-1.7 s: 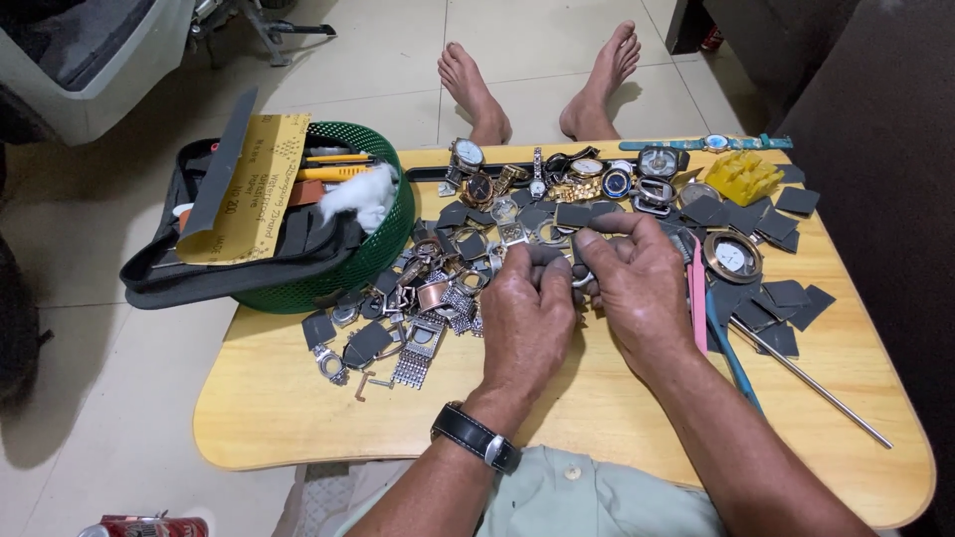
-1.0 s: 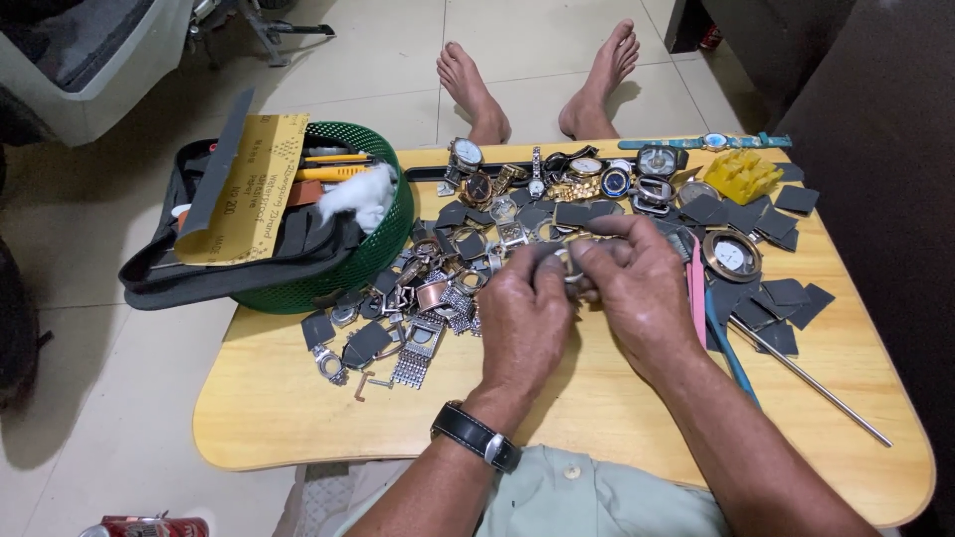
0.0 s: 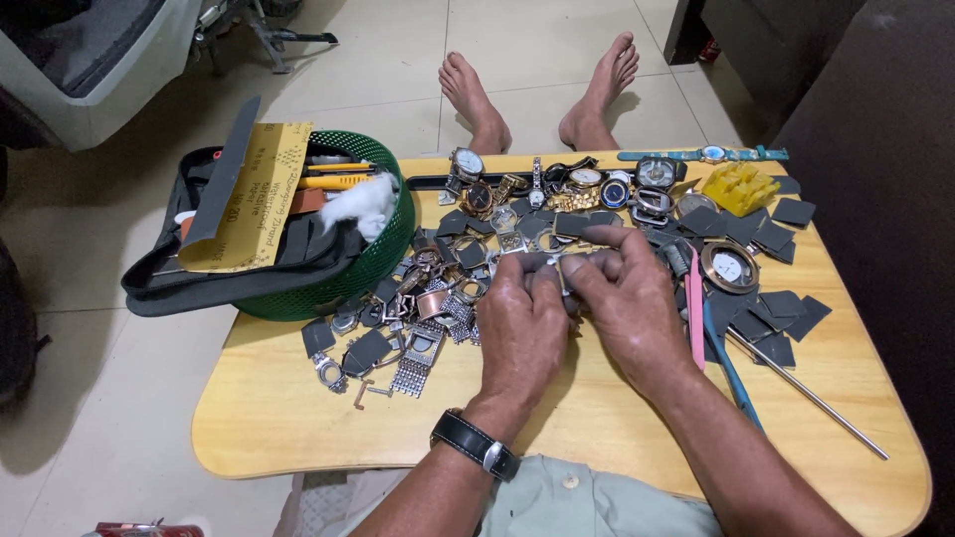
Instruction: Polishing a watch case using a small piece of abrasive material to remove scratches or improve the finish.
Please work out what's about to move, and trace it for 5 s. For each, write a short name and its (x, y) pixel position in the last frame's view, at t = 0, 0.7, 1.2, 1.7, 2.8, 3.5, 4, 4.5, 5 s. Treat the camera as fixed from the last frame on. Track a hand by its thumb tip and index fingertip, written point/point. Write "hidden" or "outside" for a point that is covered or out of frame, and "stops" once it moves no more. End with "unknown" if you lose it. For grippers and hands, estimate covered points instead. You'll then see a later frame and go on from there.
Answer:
silver metal watch case: (560, 277) (564, 279) (558, 276) (576, 288) (572, 287) (560, 282) (579, 289) (563, 282) (576, 289)
small dark gray sandpaper piece: (567, 277) (572, 267) (563, 274) (575, 261) (571, 269) (569, 278) (576, 260) (568, 273) (574, 268)
left hand: (541, 273)/(553, 265) (546, 271)/(558, 255) (544, 270)/(553, 264) (547, 272)/(561, 270) (546, 272)/(563, 263) (539, 270)/(538, 247) (555, 271)/(548, 246) (543, 268)/(535, 245) (550, 273)/(565, 269)
right hand: (573, 264)/(588, 235) (577, 258)/(590, 235) (570, 264)/(582, 240) (581, 250)/(591, 232) (575, 254)/(584, 238) (575, 261)/(579, 242) (585, 249)/(590, 238) (570, 263)/(579, 241) (579, 255)/(590, 237)

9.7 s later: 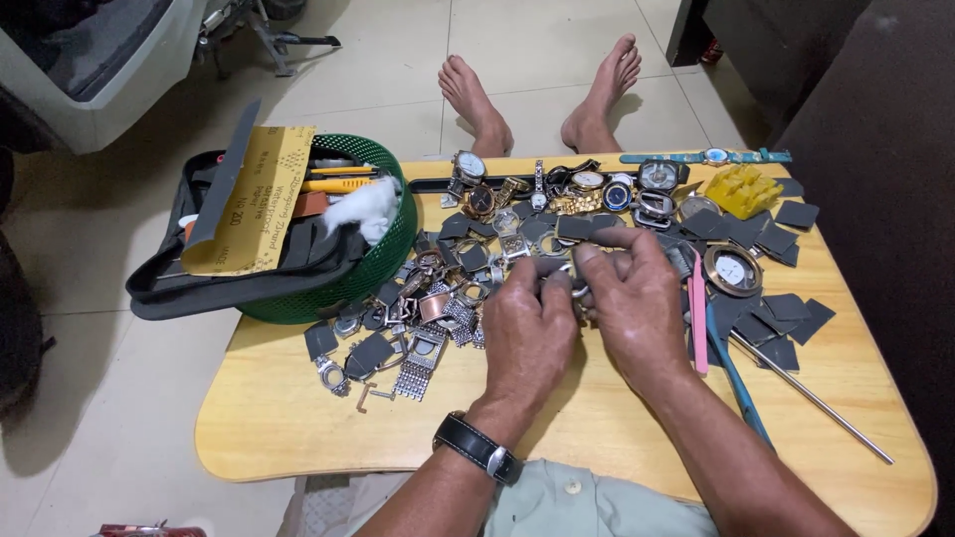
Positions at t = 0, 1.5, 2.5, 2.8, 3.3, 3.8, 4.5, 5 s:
small dark gray sandpaper piece: (577, 265) (571, 266) (568, 279) (565, 283) (568, 277) (579, 261) (587, 256) (573, 273)
left hand: (552, 281)/(562, 268) (551, 275)/(564, 260) (542, 269)/(554, 251) (535, 269)/(543, 258) (546, 273)/(553, 265) (547, 275)/(555, 270) (558, 278)/(572, 275) (550, 274)/(561, 266)
right hand: (584, 252)/(595, 236) (579, 257)/(593, 233) (574, 269)/(586, 244) (573, 274)/(585, 245) (581, 265)/(594, 238) (590, 247)/(602, 230) (595, 246)/(606, 233) (580, 259)/(593, 237)

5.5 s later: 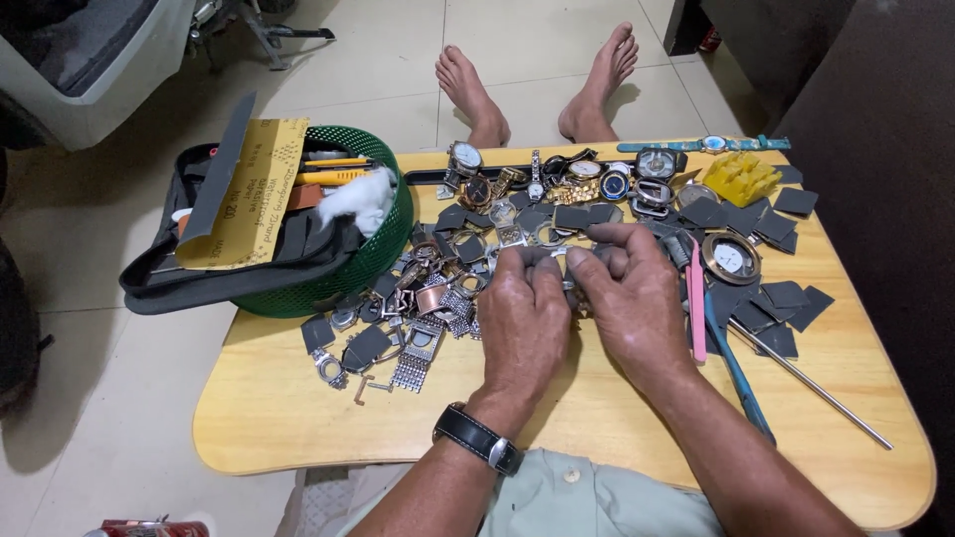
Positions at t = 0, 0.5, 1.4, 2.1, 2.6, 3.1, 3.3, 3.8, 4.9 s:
silver metal watch case: (564, 272) (574, 282) (560, 271) (586, 284) (586, 284) (566, 275) stops
left hand: (543, 265)/(555, 262) (549, 270)/(565, 256) (542, 263)/(554, 257) (559, 263)/(560, 244) (557, 263)/(556, 238) (543, 262)/(543, 241) (545, 262)/(560, 252) (552, 262)/(559, 256) (542, 264)/(551, 253)

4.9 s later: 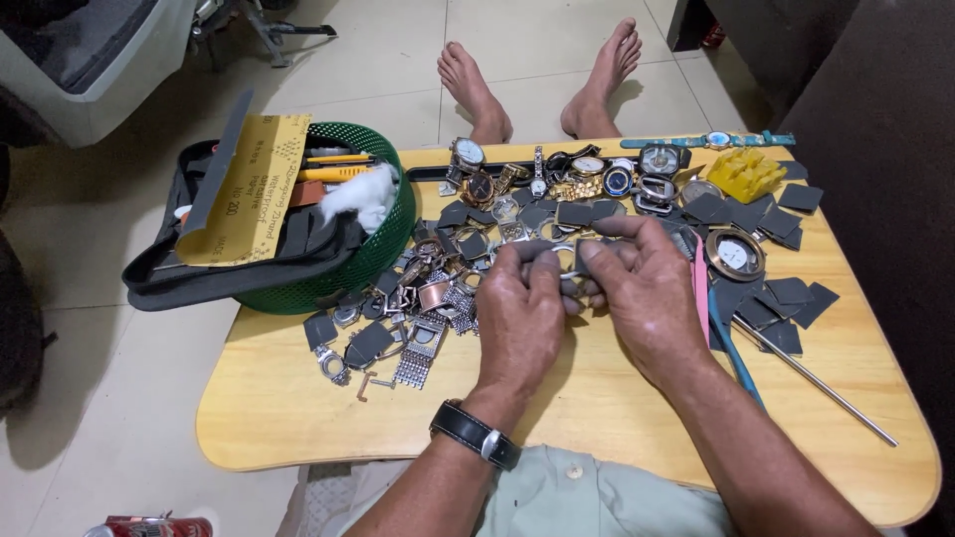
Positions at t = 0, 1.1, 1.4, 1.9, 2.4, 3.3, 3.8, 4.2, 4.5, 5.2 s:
left hand: (543, 259)/(551, 248) (545, 256)/(554, 245) (549, 257)/(552, 239) (545, 258)/(540, 233) (571, 279)/(563, 232) (557, 271)/(564, 248) (557, 262)/(562, 261) (556, 261)/(550, 240) (556, 262)/(567, 251) (550, 255)/(555, 239)
right hand: (590, 249)/(598, 226) (581, 252)/(589, 233) (579, 248)/(588, 230) (578, 252)/(579, 240) (586, 242)/(591, 232) (584, 248)/(584, 232) (588, 242)/(587, 227) (594, 239)/(597, 222) (595, 239)/(603, 221) (584, 252)/(596, 228)

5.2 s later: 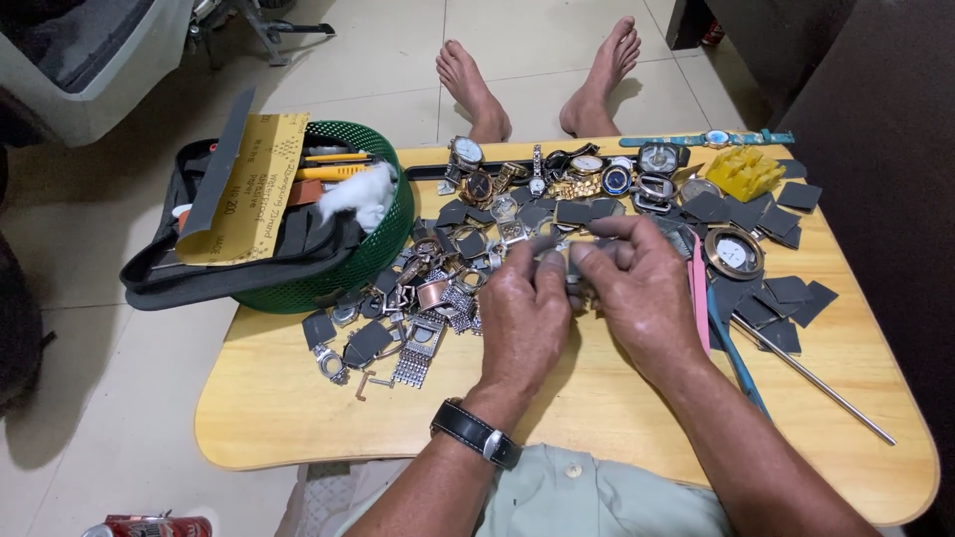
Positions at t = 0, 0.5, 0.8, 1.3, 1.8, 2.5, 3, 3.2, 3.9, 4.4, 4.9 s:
small dark gray sandpaper piece: (573, 261) (588, 248) (580, 256) (583, 251) (573, 271) (575, 260) (575, 271) (575, 251) (573, 252) (586, 249) (570, 271)
left hand: (550, 254)/(555, 238) (555, 262)/(572, 246) (549, 258)/(562, 253) (551, 256)/(563, 257) (541, 251)/(555, 253) (548, 253)/(550, 231) (545, 253)/(543, 229) (549, 254)/(548, 230) (547, 254)/(547, 231) (561, 259)/(571, 247) (541, 258)/(553, 251)

